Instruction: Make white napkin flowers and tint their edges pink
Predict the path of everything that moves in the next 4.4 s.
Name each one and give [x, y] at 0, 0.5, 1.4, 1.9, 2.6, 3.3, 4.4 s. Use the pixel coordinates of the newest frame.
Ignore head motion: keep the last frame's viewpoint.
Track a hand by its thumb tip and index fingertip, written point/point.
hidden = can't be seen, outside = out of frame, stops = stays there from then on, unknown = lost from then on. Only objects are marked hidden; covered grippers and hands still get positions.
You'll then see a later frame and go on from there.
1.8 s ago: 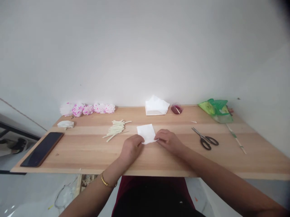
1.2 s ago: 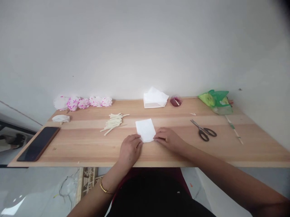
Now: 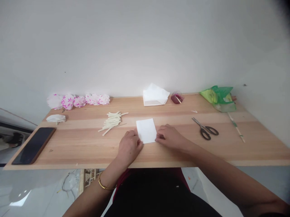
white paper napkin: [146, 131] [146, 131] [146, 130] [146, 131] [149, 142] [152, 155] [155, 157]
left hand: [140, 141]/[139, 145] [139, 141]/[140, 140] [144, 145]/[152, 142] [133, 149]/[140, 144] [150, 169]/[150, 157] [146, 170]/[150, 171] [144, 141]/[146, 143]
right hand: [157, 139]/[160, 141] [157, 140]/[161, 139] [156, 144]/[150, 143] [156, 150]/[152, 141] [159, 170]/[155, 155] [161, 168]/[159, 170] [161, 142]/[160, 145]

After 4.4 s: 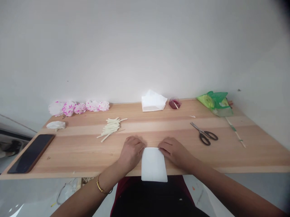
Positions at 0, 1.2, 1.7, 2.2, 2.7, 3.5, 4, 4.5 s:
white paper napkin: [154, 164] [154, 165] [154, 165] [154, 165] [154, 163] [155, 156] [155, 153] [153, 136]
left hand: [143, 147]/[145, 149] [143, 153]/[144, 154] [141, 156]/[144, 153] [140, 157]/[145, 153] [151, 152]/[151, 143] [153, 148]/[151, 150] [149, 145]/[149, 149] [145, 145]/[149, 146]
right hand: [160, 149]/[159, 151] [164, 155]/[158, 152] [170, 151]/[163, 150] [158, 149]/[160, 150] [159, 148]/[161, 151] [162, 148]/[162, 150] [163, 145]/[164, 148] [165, 146]/[163, 148]

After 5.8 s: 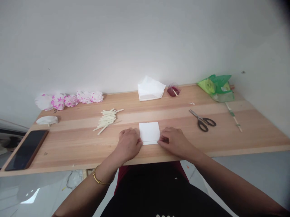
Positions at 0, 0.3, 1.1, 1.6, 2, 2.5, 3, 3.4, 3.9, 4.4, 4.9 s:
left hand: [140, 141]/[138, 144] [140, 139]/[138, 142] [140, 141]/[144, 142] [143, 150]/[150, 147] [145, 150]/[151, 148] [144, 147]/[145, 142] [142, 147]/[148, 146] [146, 145]/[148, 145] [148, 141]/[153, 140] stops
right hand: [161, 140]/[164, 144] [162, 140]/[164, 144] [160, 141]/[158, 143] [166, 142]/[163, 141] [162, 146]/[156, 144] [163, 146]/[157, 144] [163, 146]/[157, 145] [159, 143]/[159, 145] [161, 141]/[162, 143] [162, 141]/[163, 144] [163, 138]/[163, 140]

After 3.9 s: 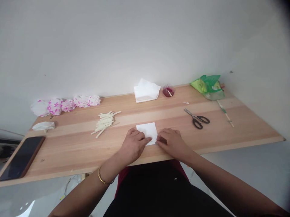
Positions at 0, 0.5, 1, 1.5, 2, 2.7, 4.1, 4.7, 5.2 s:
left hand: [146, 141]/[151, 140] [146, 142]/[152, 140] [145, 142]/[151, 140] [144, 142]/[151, 139] [139, 148]/[147, 146] [138, 147]/[145, 146] [141, 146]/[141, 148] [139, 141]/[138, 144] [139, 142]/[137, 144]
right hand: [159, 141]/[159, 143] [159, 140]/[161, 143] [161, 138]/[160, 140] [157, 139]/[159, 140] [158, 139]/[160, 140] [179, 191]/[177, 192] [156, 144]/[159, 146] [157, 142]/[162, 144] [155, 141]/[162, 142]

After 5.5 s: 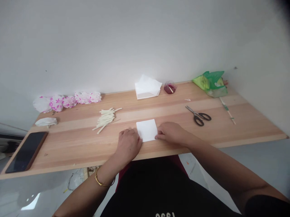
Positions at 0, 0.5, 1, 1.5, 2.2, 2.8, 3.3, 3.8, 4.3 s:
white paper napkin: [147, 130] [147, 131] [147, 130] [149, 141] [152, 152] [150, 140] stops
left hand: [139, 138]/[138, 140] [139, 139]/[138, 140] [143, 145]/[148, 142] [150, 163]/[148, 154] [145, 151]/[145, 154] [139, 131]/[141, 132] [137, 132]/[140, 132] stops
right hand: [155, 137]/[163, 139] [156, 137]/[161, 135] [160, 138]/[154, 140] [160, 158]/[157, 153] [160, 146]/[163, 148] [154, 128]/[155, 130] [155, 129]/[156, 132] [155, 131]/[157, 135] [156, 131]/[156, 135]

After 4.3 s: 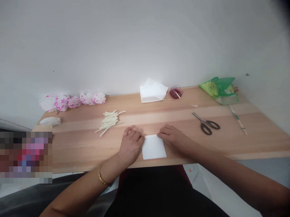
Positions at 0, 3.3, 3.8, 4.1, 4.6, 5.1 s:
smartphone: [32, 154] [66, 133] [151, 111] [155, 114] [149, 109] [147, 110]
left hand: [142, 139]/[143, 140] [78, 142]/[46, 135] [154, 125]/[134, 107] [141, 112]/[158, 118] [138, 112]/[152, 111] [137, 112]/[150, 111]
right hand: [161, 137]/[161, 141] [162, 137]/[157, 135] [161, 98]/[146, 99] [162, 99]/[147, 105] [151, 123]/[146, 115] [149, 131]/[143, 123]

